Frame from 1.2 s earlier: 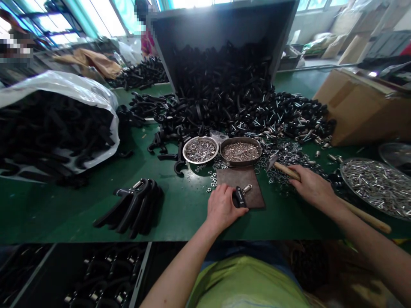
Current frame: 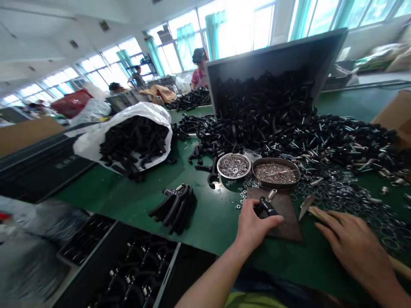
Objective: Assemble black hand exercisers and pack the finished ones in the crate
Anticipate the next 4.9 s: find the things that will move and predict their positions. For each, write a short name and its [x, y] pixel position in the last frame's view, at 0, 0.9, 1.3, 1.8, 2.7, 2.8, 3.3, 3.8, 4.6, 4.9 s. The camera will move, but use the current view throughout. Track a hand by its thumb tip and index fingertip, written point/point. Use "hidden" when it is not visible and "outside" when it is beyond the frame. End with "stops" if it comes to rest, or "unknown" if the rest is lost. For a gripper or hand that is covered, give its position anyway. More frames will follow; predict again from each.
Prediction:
wooden-handled hammer: [363, 241] [380, 260] stops
black hand exerciser with spring: [268, 208] [289, 226] [290, 227] [289, 243] [275, 249] [275, 252] [279, 246] [270, 231] stops
black hooked plastic handle: [213, 178] [213, 172] [236, 209] [265, 226] [259, 239] [260, 242] [269, 238] hidden hidden hidden
left hand: [284, 222]/[264, 206] [217, 171]/[214, 166] [252, 211]/[247, 207] [297, 247]/[281, 230] [287, 262]/[261, 215] [287, 268]/[263, 219] [291, 259]/[273, 217] [246, 203]/[246, 196] [238, 193]/[238, 191] [242, 177]/[242, 172]
right hand: [319, 228]/[314, 211] [288, 217]/[284, 219] [292, 215]/[286, 217] [294, 232]/[288, 236] [273, 233]/[275, 241] [272, 236]/[276, 245] [275, 228]/[275, 235] [251, 167]/[250, 168] [244, 166]/[243, 165] [244, 174]/[244, 172]

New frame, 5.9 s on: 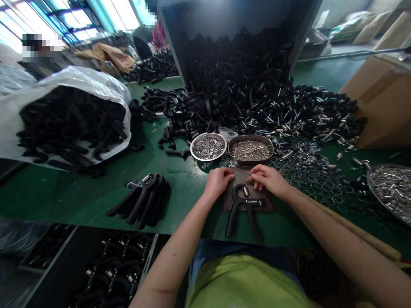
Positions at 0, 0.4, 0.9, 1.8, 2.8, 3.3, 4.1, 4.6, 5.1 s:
wooden-handled hammer: [337, 219] [337, 219] [337, 219] hidden [311, 217] [331, 233] [330, 208] stops
left hand: [235, 177]/[234, 175] [224, 179]/[222, 176] [228, 196]/[227, 195] [232, 195]/[231, 194] [245, 206]/[242, 196] [239, 209]/[242, 197] [243, 178]/[244, 171] [253, 157]/[252, 154] [246, 152]/[246, 152]
right hand: [251, 176]/[250, 175] [248, 179]/[249, 182] [244, 183]/[245, 185] [228, 154]/[219, 146] [273, 198]/[262, 189] [291, 208]/[284, 194] [259, 152]/[259, 152] [261, 151]/[261, 150] [256, 153]/[258, 153]

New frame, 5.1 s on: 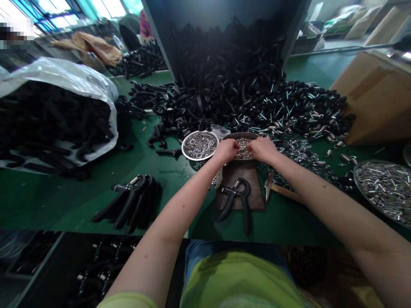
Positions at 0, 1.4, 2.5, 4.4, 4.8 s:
wooden-handled hammer: [315, 204] [315, 204] [322, 224] hidden hidden
black hand exerciser with spring: [236, 199] [238, 199] [237, 199] [128, 191] hidden
left hand: [238, 151]/[238, 150] [239, 195]/[237, 194] [229, 210]/[239, 193] [118, 195]/[115, 196] [102, 185]/[120, 203]
right hand: [248, 152]/[251, 151] [241, 180]/[239, 180] [287, 196]/[278, 179] [242, 202]/[238, 188] [134, 186]/[146, 182]

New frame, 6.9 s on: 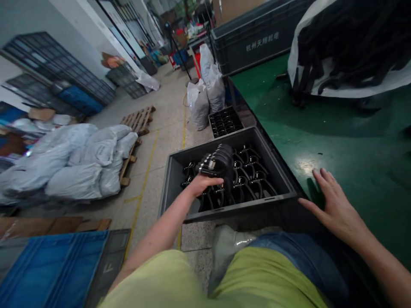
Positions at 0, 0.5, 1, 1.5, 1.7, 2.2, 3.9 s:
stack of black hand exercisers: [216, 168] [182, 198] [182, 199] [184, 201] [183, 200] [179, 197] [185, 206]
left hand: [223, 182]/[223, 170] [189, 194]/[189, 202] [189, 197]/[189, 204] [189, 198]/[191, 204] [188, 198]/[192, 204] [182, 195]/[186, 202] [188, 202]/[188, 204]
right hand: [301, 198]/[313, 171] [297, 200]/[300, 180] stops

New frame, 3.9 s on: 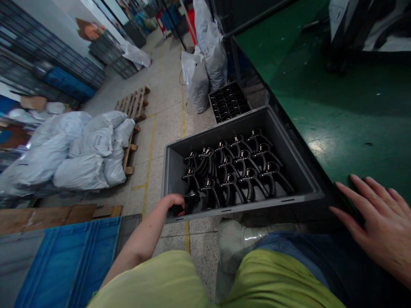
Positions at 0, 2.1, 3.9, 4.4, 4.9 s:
left hand: [192, 198]/[192, 200] [193, 188]/[192, 187] unknown

